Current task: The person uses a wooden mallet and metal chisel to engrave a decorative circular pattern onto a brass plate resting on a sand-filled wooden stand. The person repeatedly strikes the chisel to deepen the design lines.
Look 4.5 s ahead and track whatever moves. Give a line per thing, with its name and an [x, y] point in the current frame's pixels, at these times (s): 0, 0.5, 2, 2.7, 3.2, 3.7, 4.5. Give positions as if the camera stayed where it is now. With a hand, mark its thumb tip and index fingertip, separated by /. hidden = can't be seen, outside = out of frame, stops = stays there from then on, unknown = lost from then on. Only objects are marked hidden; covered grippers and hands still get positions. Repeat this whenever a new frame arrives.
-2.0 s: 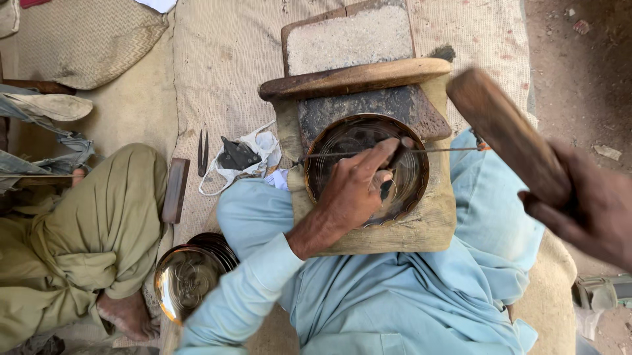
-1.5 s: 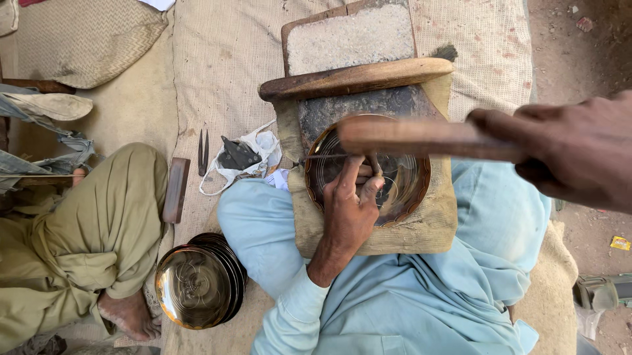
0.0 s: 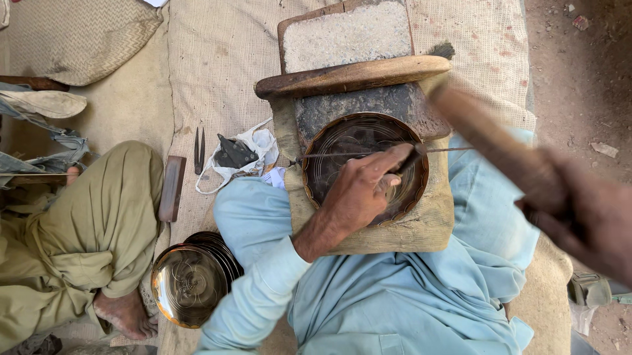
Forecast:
wooden mallet: [499, 143] [517, 260] [406, 127] [395, 142] [457, 114] [497, 203] [507, 181]
metal chisel: [407, 163] [430, 203] [357, 176] [359, 180] [380, 162] [418, 184] [398, 159]
left hand: [397, 177]/[412, 141] [388, 197]/[448, 198] [373, 186]/[354, 168] [373, 183]/[350, 170] [385, 181]/[377, 148] [405, 199]/[431, 168] [387, 172]/[406, 137]
right hand: [522, 210]/[523, 155] [483, 278]/[518, 249] [498, 125]/[463, 88] [473, 132]/[447, 105] [535, 142]/[514, 105] [512, 243]/[547, 224] [513, 225]/[538, 188]

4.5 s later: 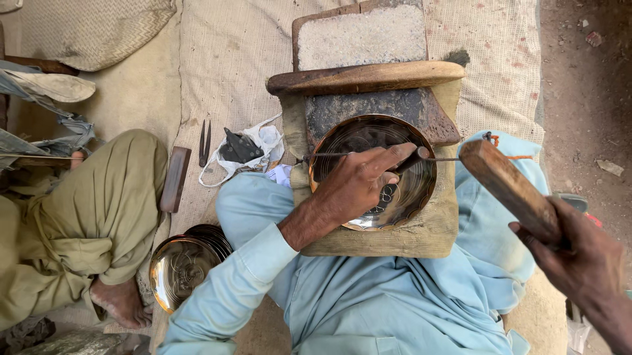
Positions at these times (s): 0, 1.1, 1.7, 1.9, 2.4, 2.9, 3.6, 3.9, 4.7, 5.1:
wooden mallet: [513, 192] [430, 132] [441, 121] [470, 146] [503, 175] [529, 157] [402, 120] [407, 152] [501, 135] [448, 135]
metal chisel: [408, 164] [373, 171] [386, 159] [392, 162] [416, 166] [413, 169] [362, 167] [366, 179] [406, 168] [349, 156]
left hand: [395, 176]/[418, 142] [384, 180]/[365, 152] [388, 175]/[388, 139] [393, 176]/[404, 140] [388, 176]/[426, 148] [391, 181]/[420, 152] [375, 182]/[359, 155] [378, 184]/[359, 164] [390, 185]/[408, 152] [362, 172]/[349, 142]
right hand: [517, 236]/[544, 201] [516, 140]/[472, 98] [508, 163]/[504, 122] [510, 186]/[516, 146] [518, 221]/[535, 197] [510, 219]/[535, 189] [505, 151]/[485, 104] [504, 162]/[471, 126] [527, 200]/[531, 157] [449, 193]/[470, 160]

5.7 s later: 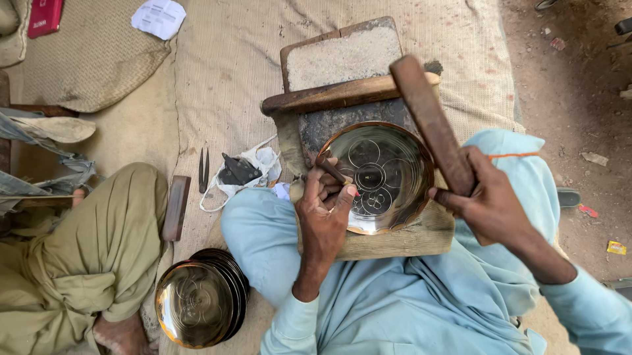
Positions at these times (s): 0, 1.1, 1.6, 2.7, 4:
wooden mallet: [436, 128] [535, 139] [534, 93] [433, 159] [471, 171]
metal chisel: [334, 172] [315, 140] [248, 143] [352, 181] [382, 180]
cord with orange end: [509, 155] [419, 156] [394, 143] hidden [398, 161]
left hand: [353, 187]/[336, 160] [319, 161]/[316, 138] [262, 156]/[253, 134] [365, 191]/[347, 167] [375, 197]/[379, 159]
right hand: [432, 193]/[448, 166] [534, 179]/[531, 151] [507, 145]/[522, 110] [476, 195]/[476, 155] [507, 210]/[492, 180]

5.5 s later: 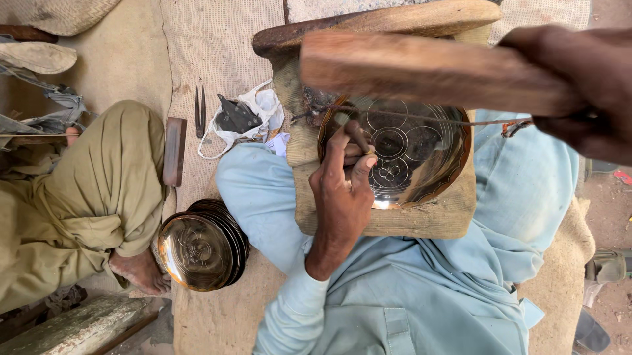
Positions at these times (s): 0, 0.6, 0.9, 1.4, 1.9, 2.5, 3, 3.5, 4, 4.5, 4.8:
wooden mallet: [439, 76] [462, 110] [497, 158] [546, 152] [510, 242] [535, 234] [531, 200] [399, 117] [382, 103] [485, 138] [531, 183]
metal chisel: [359, 139] [374, 145] [396, 153] [418, 148] [422, 193] [427, 189] [362, 134] [339, 162] [347, 149] [389, 146] [418, 158]
left hand: [374, 159]/[357, 128] [379, 162]/[366, 128] [389, 167]/[404, 127] [384, 166]/[423, 130] [389, 184]/[448, 183] [393, 190]/[445, 183] [374, 157]/[372, 119] [365, 166]/[336, 151] [370, 166]/[345, 142] [384, 166]/[388, 124] [391, 175]/[429, 141]
right hand: [524, 114]/[491, 51] [543, 148]/[509, 91] [543, 212]/[543, 157] [510, 222]/[557, 195] [477, 266]/[532, 229] [490, 250]/[543, 224] [521, 241]/[563, 205] [496, 120]/[453, 59] [523, 103]/[473, 66] [563, 187]/[550, 134] [511, 243]/[549, 198]

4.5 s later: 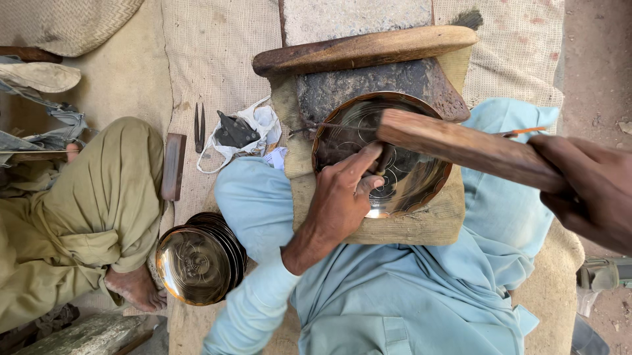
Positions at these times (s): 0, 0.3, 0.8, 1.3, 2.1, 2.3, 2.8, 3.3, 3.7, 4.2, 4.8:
wooden mallet: [474, 150] [519, 192] [493, 229] [488, 204] [389, 108] [381, 125] [458, 130] [513, 202] [498, 226] [492, 200] [438, 120]
metal chisel: [383, 159] [411, 169] [422, 190] [419, 181] [341, 173] [342, 169] [373, 156] [421, 178] [429, 190] [422, 180] [350, 167]
left hand: [379, 178]/[382, 138] [386, 186]/[421, 154] [390, 198]/[443, 184] [389, 190]/[434, 164] [368, 178]/[336, 161] [369, 178]/[342, 165] [381, 178]/[371, 140] [393, 190]/[435, 159] [397, 196]/[452, 182] [394, 188]/[440, 163] [375, 175]/[345, 157]
right hand: [548, 196]/[533, 146] [503, 250]/[536, 207] [485, 272]/[520, 234] [494, 251]/[509, 211] [492, 133]/[451, 71] [483, 104]/[428, 81] [532, 170]/[508, 116] [503, 251]/[536, 206] [490, 266]/[524, 228] [504, 244]/[518, 199] [529, 141]/[486, 92]

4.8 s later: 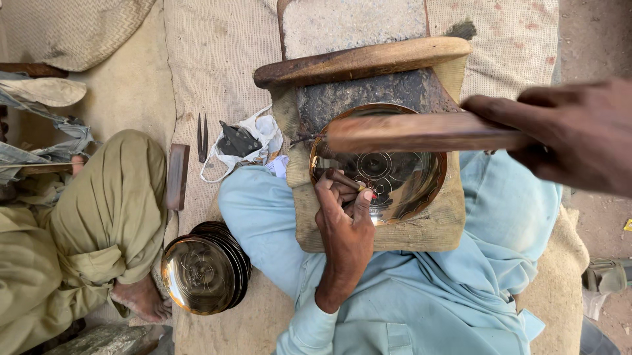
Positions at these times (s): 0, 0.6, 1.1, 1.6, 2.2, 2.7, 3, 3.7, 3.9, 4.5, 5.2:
wooden mallet: [432, 132] [425, 119] [515, 190] [583, 203] [490, 110] [424, 125] [379, 98] [479, 145] [496, 162] [572, 183] [468, 90]
metal chisel: [347, 180] [372, 171] [418, 184] [431, 196] [385, 164] [357, 178] [351, 181] [392, 171] [399, 176] [434, 186] [379, 162]
left hand: [372, 188]/[342, 171] [381, 192]/[367, 157] [392, 198]/[427, 165] [403, 200]/[453, 182] [382, 185]/[386, 148] [376, 186]/[352, 168] [375, 186]/[346, 169] [391, 187]/[388, 148] [395, 189]/[411, 150] [402, 183]/[454, 171] [384, 180]/[375, 149]
right hand: [521, 152]/[478, 105] [529, 154]/[489, 102] [531, 232]/[548, 194] [524, 241]/[547, 227] [536, 163]/[532, 108] [523, 133]/[460, 82] [495, 126]/[455, 73] [568, 172]/[546, 134] [564, 203]/[554, 164] [540, 227]/[576, 214] [557, 129]/[527, 95]

